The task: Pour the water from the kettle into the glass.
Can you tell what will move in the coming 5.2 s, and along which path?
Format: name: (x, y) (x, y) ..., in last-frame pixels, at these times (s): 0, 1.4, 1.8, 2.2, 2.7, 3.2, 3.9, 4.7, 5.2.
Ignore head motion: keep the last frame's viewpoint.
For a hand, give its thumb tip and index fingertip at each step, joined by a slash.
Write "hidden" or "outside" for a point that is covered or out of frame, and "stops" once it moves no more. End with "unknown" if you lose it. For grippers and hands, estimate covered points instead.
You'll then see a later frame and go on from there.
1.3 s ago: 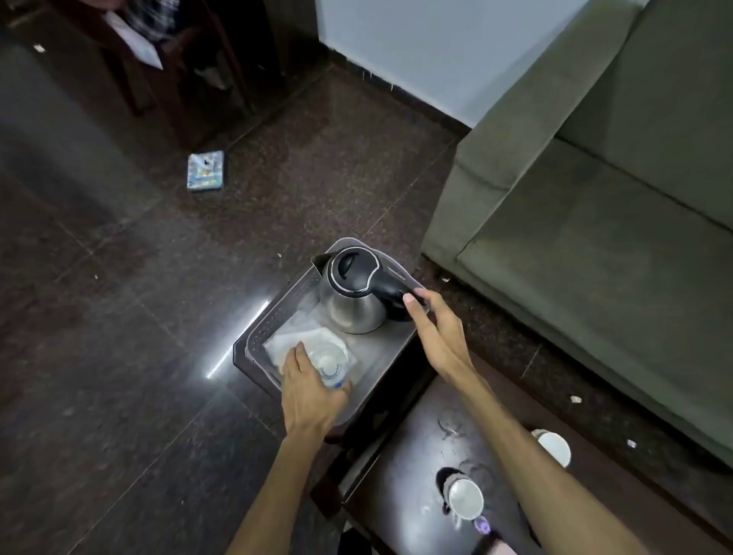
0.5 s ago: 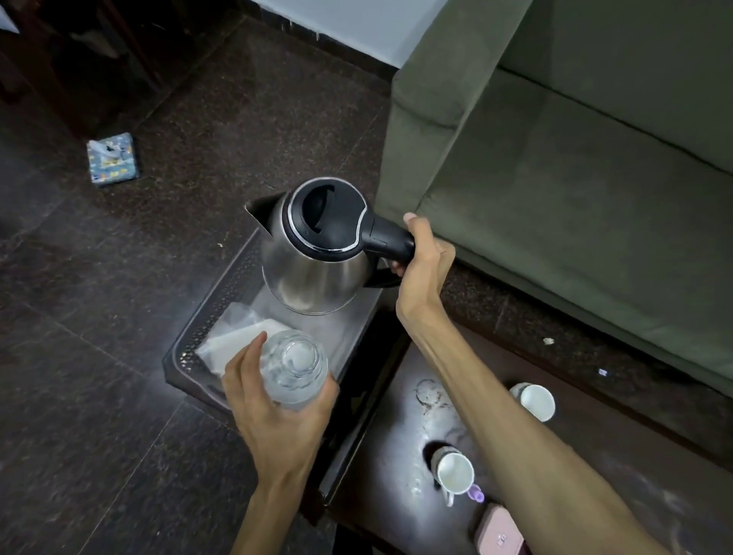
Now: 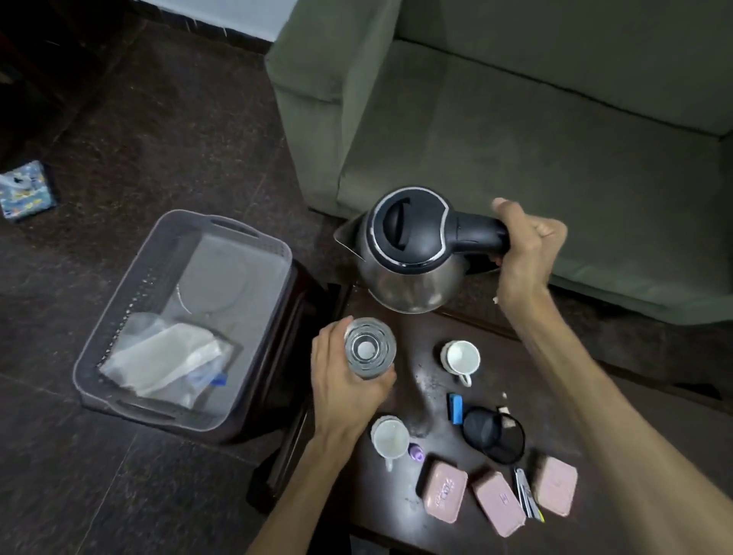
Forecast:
steel kettle with black lid and handle: (410, 252) (497, 316) (495, 318) (494, 315) (495, 316) (495, 317) (495, 316) (508, 321) (447, 268)
clear drinking glass: (369, 347) (418, 346) stops
left hand: (389, 369)/(354, 323) (432, 367)/(403, 329) (431, 368)/(403, 334) (431, 368)/(402, 332) (431, 371)/(404, 335) (430, 372)/(404, 336) (430, 372)/(402, 336) (439, 376)/(393, 327) (383, 324)/(365, 300)
right hand: (492, 198)/(521, 247) (504, 293)/(531, 313) (498, 292)/(525, 313) (497, 291)/(526, 310) (494, 293)/(521, 312) (497, 294)/(526, 314) (500, 294)/(528, 314) (542, 286)/(575, 315) (525, 212)/(558, 253)

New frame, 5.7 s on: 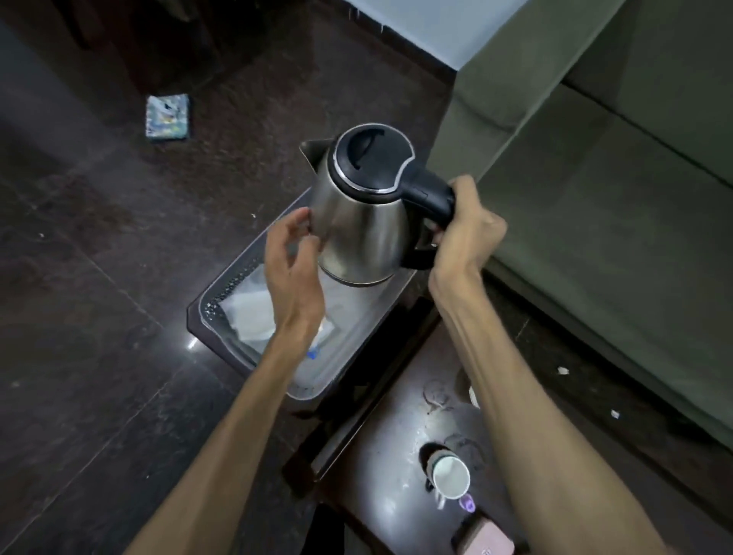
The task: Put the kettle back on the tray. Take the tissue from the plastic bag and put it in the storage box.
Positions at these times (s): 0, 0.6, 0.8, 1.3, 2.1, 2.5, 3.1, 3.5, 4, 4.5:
steel kettle with black lid and handle: (364, 208) (324, 234) stops
clear plastic bag with blue zipper: (261, 317) (261, 317) (261, 317) (290, 334) (442, 431) (518, 442) (536, 501) (521, 506) (537, 453) (519, 492)
white tissue: (254, 315) (254, 315) (254, 315) (291, 334) (451, 446) (518, 456) (533, 507) (526, 497) (549, 452) (521, 501)
left hand: (313, 243)/(313, 217) (277, 262)/(287, 238) (274, 289)/(268, 263) (270, 310)/(272, 298) (418, 399)/(428, 371) (495, 419)/(508, 422) (517, 477)/(526, 484) (514, 500)/(532, 506) (540, 525)/(550, 529) (553, 540)/outside
right hand: (446, 183)/(447, 208) (384, 224)/(384, 259) (420, 264)/(408, 263) (295, 292)/(311, 304) (472, 404)/(462, 400) (589, 453)/(578, 429) (588, 505)/(574, 491) (535, 530)/(508, 471) (541, 495)/(569, 469) (525, 489)/(529, 479)

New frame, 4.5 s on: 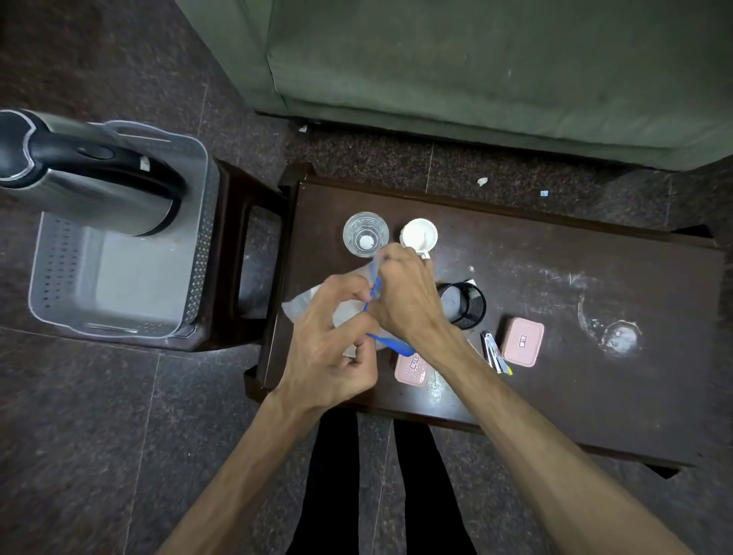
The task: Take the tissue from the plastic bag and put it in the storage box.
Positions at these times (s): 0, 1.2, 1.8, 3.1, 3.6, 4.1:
clear plastic bag with blue zipper: (349, 303) (365, 277) (312, 273) (179, 295) (103, 281) (123, 282)
white tissue: (349, 309) (494, 300) (468, 302) stops
left hand: (350, 324)/(371, 324) (334, 280)/(336, 278) (271, 278)/(279, 276) (131, 314)/(117, 285) (28, 268)/(33, 269) (107, 284)/(96, 271)
right hand: (369, 298)/(375, 289) (543, 306)/(517, 283) (457, 314)/(485, 268) (216, 278)/(206, 254) (143, 259)/(137, 259) (132, 272)/(122, 255)

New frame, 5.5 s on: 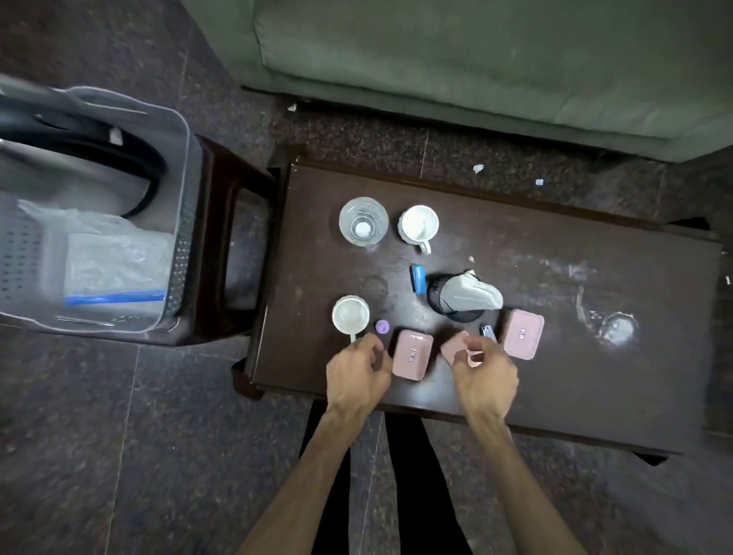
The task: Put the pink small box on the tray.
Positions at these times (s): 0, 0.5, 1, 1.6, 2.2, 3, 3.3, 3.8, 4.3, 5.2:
small pink box: (412, 355) (421, 359) (289, 353) outside (118, 288) (137, 297) stops
small pink box: (458, 348) (457, 364) (325, 317) (109, 223) (135, 248) (142, 250) stops
small pink box: (522, 334) (522, 334) (522, 334) (522, 334) (522, 334) (522, 334) (522, 334) (522, 334) (529, 326) (87, 254)
left hand: (382, 355)/(378, 356) (403, 368)/(404, 366) (271, 371)/(270, 373) outside (103, 306)/(62, 287) (133, 302)/(110, 295) (285, 319)/(281, 312) (429, 348)/(427, 342) (441, 356)/(441, 351) (69, 275)/(66, 260)
right hand: (460, 354)/(460, 345) (477, 367)/(477, 359) (340, 313)/(341, 306) (122, 215)/(121, 204) (145, 235)/(148, 225) (185, 259)/(176, 253) (311, 298)/(303, 292) (524, 343)/(546, 343) (508, 330)/(544, 324) (50, 278)/(99, 228)

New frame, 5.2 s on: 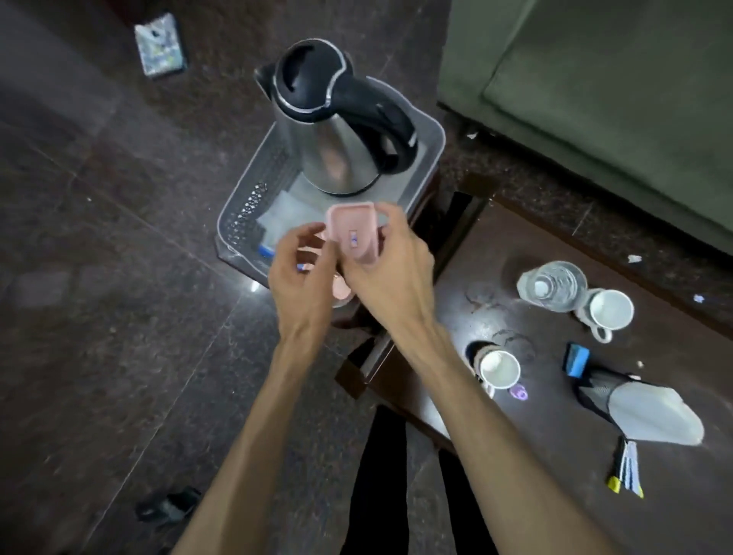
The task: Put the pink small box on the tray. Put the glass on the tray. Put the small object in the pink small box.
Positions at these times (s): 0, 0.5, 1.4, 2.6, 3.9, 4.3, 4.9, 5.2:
small pink box: (353, 232) (302, 239) stops
white cup: (497, 367) (497, 367) (496, 366) (390, 274) (249, 221) stops
white cup: (608, 310) (608, 310) (608, 309) (549, 213) (282, 195) stops
small blue stapler: (576, 360) (576, 360) (576, 360) (576, 360) (576, 360) (576, 360) (576, 360) (544, 349)
left hand: (329, 244)/(325, 228) (283, 237)/(288, 228) (490, 395)/(504, 373) (411, 276)/(403, 289) (270, 223)/(259, 227) (358, 289)/(355, 287) (524, 412)/(525, 387) (527, 397)/(526, 388)
right hand: (329, 245)/(369, 213) (307, 240)/(324, 224) (618, 339)/(621, 322) (535, 224)/(552, 248) (288, 215)/(294, 207) (384, 253)/(380, 249) (569, 399)/(578, 375) (551, 366)/(577, 345)

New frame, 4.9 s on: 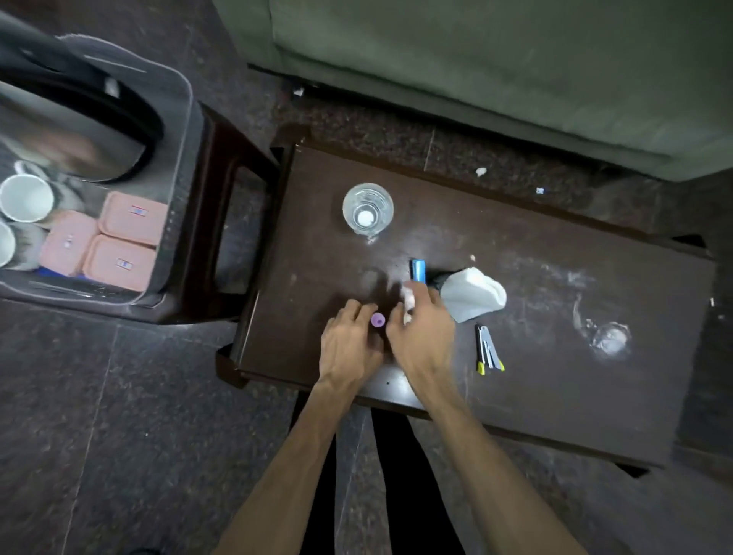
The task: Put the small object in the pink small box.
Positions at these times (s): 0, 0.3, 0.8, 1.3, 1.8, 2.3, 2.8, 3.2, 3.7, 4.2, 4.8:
small purple cylinder: (377, 319) (380, 321) (232, 281) (117, 259) (124, 258) stops
small blue stapler: (418, 271) (377, 271) (285, 269) (139, 251) stops
metal stapler with yellow tips: (488, 349) (488, 349) (488, 349) (488, 349) (488, 349) (488, 349) (492, 356) (471, 363) (296, 317) (56, 237) (53, 247)
small white bottle: hidden hidden hidden (492, 256) (492, 256) (492, 256) (490, 246) (501, 294) (376, 342) (115, 215) (116, 232)
left hand: (376, 337)/(374, 314) (382, 323)/(382, 315) (230, 287)/(228, 286) (120, 260)/(107, 263) (208, 294)/(205, 288) (414, 345)/(419, 336) (476, 351)/(496, 335) (457, 368)/(453, 356) (300, 332)/(287, 332) (72, 254)/(61, 268) (60, 264)/(43, 259)
right hand: (401, 309)/(405, 285) (395, 287)/(413, 259) (282, 276)/(274, 257) (122, 256)/(124, 251) (276, 297)/(268, 290) (481, 348)/(483, 341) (494, 262)/(491, 229) (499, 300)/(500, 291) (368, 349)/(372, 335) (95, 212)/(113, 210) (127, 219)/(124, 210)

